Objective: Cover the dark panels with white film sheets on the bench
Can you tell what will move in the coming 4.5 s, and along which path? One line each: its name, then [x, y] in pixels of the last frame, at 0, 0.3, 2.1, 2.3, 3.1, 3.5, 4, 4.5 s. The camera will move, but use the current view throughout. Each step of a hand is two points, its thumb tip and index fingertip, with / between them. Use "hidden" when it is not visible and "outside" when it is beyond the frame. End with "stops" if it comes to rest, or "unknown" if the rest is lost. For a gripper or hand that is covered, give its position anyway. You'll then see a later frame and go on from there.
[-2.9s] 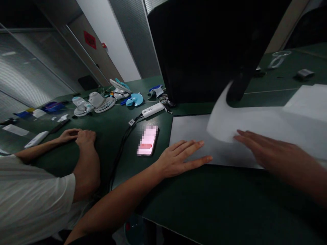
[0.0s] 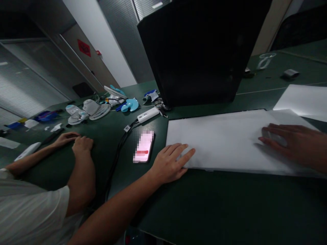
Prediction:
glossy white sheet: [306, 102] [306, 102] hidden hidden [246, 138] [253, 138] [258, 130] [267, 110]
left hand: [187, 166]/[194, 150] [186, 166]/[193, 151] [185, 167]/[184, 151] [185, 166]/[186, 153] [185, 167]/[188, 149] [184, 166]/[188, 150] [185, 166]/[188, 148] [185, 167]/[187, 156]

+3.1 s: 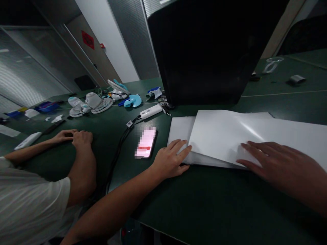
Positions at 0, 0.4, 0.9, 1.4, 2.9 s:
glossy white sheet: [255, 137] [255, 138] [260, 131] [268, 112] [237, 140]
left hand: [186, 165]/[190, 148] [186, 164]/[190, 149] [186, 163]/[191, 147] [186, 164]/[189, 154] [186, 164]/[183, 142]
right hand: [246, 168]/[242, 149] [248, 165]/[239, 142] [288, 162]/[267, 140] [295, 155]/[280, 130] [235, 170]/[219, 153]

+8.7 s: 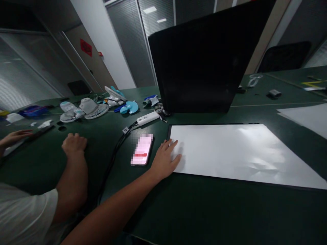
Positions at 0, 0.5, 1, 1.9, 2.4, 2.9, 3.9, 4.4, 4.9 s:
translucent white film sheet: [309, 118] [259, 141] [238, 150] [231, 151] [233, 151] hidden hidden hidden hidden
translucent white film sheet: hidden hidden [322, 119] [322, 119] [283, 136] [256, 148] [228, 150] [228, 150] hidden
translucent white film sheet: hidden hidden hidden hidden hidden [317, 121] [302, 120] [294, 120] [237, 149]
left hand: [179, 156]/[177, 142] [178, 155]/[177, 143] [172, 146]/[171, 138] [175, 153]/[178, 147] [176, 152]/[177, 144] [175, 148]/[177, 143] [179, 153]/[176, 142] [176, 149]/[176, 142] [179, 151]/[171, 138]

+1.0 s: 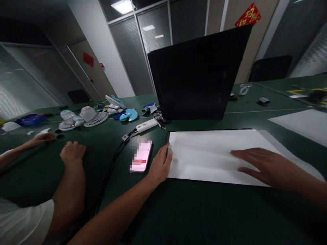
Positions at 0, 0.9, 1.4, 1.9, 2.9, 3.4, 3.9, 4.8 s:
translucent white film sheet: [235, 155] [227, 156] [229, 155] hidden hidden hidden hidden hidden
translucent white film sheet: [307, 126] [307, 126] [273, 141] [249, 152] [223, 154] [223, 154] hidden hidden
translucent white film sheet: hidden hidden hidden [299, 126] [285, 126] [278, 126] [230, 153] [222, 152]
left hand: [170, 152]/[170, 145] [174, 159]/[177, 153] [175, 158]/[176, 151] [174, 154]/[175, 149] [177, 159]/[174, 148] [174, 156]/[174, 148] [177, 158]/[170, 144] [176, 157]/[174, 149]

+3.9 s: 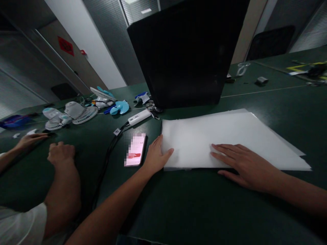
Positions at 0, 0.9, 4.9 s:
translucent white film sheet: [225, 141] [216, 141] hidden
left hand: [172, 148]/[164, 135] [171, 148]/[168, 140] [164, 143]/[170, 138]
right hand: [222, 173]/[210, 154] [236, 172]/[218, 171] [280, 217]/[248, 202]

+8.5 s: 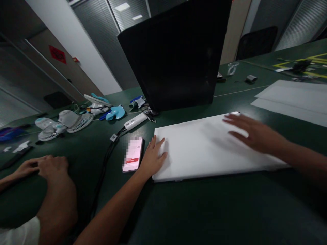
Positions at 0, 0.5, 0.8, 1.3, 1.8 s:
translucent white film sheet: [296, 101] [295, 109] [295, 113] [242, 140] [211, 146]

